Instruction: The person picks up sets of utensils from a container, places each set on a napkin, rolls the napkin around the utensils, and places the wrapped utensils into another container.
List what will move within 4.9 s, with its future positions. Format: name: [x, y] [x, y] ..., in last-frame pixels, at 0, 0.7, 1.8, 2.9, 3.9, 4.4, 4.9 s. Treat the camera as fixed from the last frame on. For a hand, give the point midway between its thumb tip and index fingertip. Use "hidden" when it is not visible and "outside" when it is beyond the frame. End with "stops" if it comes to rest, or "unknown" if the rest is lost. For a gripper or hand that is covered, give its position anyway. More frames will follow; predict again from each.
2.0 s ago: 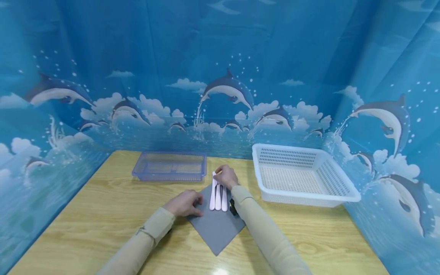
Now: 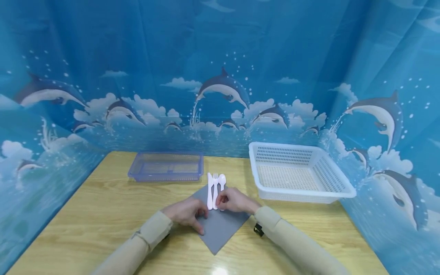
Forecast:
gray cloth napkin: [216, 217] [216, 215] [216, 201] [217, 199] [216, 198] [217, 198] [221, 200]
white plastic utensil set: [216, 190] [216, 181] stops
left hand: [204, 227] [199, 223] [206, 202] [206, 195] [206, 194] [207, 192] [218, 197]
right hand: [218, 208] [221, 219] [229, 202] [226, 195] stops

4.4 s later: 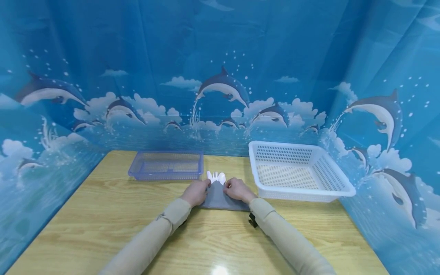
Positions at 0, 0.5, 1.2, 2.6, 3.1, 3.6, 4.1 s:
gray cloth napkin: [217, 197] [221, 199] [224, 199] stops
left hand: [207, 190] [218, 196] [221, 200] [222, 200] [222, 200] [223, 200] [226, 199]
right hand: [224, 192] [224, 191] [230, 193] [232, 204] [227, 191] [231, 199] [232, 193]

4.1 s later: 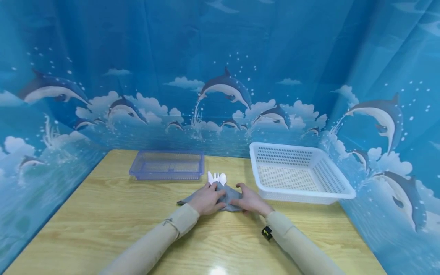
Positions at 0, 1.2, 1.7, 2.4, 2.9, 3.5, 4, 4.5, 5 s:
gray cloth napkin: [226, 198] [223, 197] [220, 197] [217, 198] [214, 198] stops
left hand: [226, 200] [224, 201] [222, 199] [215, 197] [210, 190] [204, 201] stops
right hand: [232, 194] [225, 191] [230, 193] [221, 195] [217, 194] [212, 194] [207, 195] stops

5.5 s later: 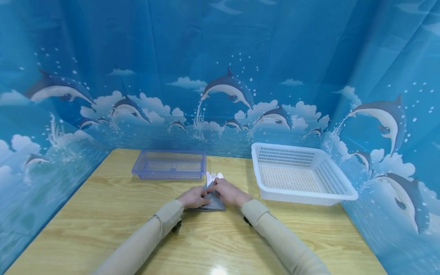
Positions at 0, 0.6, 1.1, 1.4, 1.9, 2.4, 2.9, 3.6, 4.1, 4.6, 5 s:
gray cloth napkin: [214, 199] [212, 199] [211, 200] [211, 200] [209, 200] stops
left hand: [207, 202] [206, 203] [205, 204] [205, 203] [203, 202] [202, 201] [203, 203] [203, 204] [193, 196] [194, 201] [198, 202]
right hand: [210, 192] [207, 196] [206, 197] [207, 197] [205, 196] [203, 202] [202, 205] [204, 209] [204, 209] [204, 210] [204, 204]

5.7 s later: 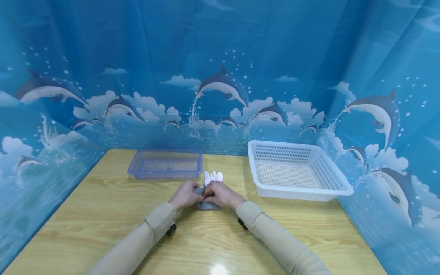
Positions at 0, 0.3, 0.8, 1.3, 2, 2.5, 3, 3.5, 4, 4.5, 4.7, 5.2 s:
gray cloth napkin: [207, 197] [209, 196] [211, 196] [213, 195] [214, 193] [214, 194] [214, 194] [214, 188] stops
white plastic utensil set: [214, 177] [214, 177] [213, 177] [213, 177] [213, 177] [214, 177] [215, 177] [215, 167] [211, 164] stops
left hand: [201, 198] [204, 199] [208, 199] [211, 205] [214, 206] [209, 198] [211, 196] [217, 191] [218, 187] stops
right hand: [203, 201] [204, 200] [208, 200] [212, 199] [216, 201] [219, 203] [219, 204] [219, 197] [221, 195] [223, 195] stops

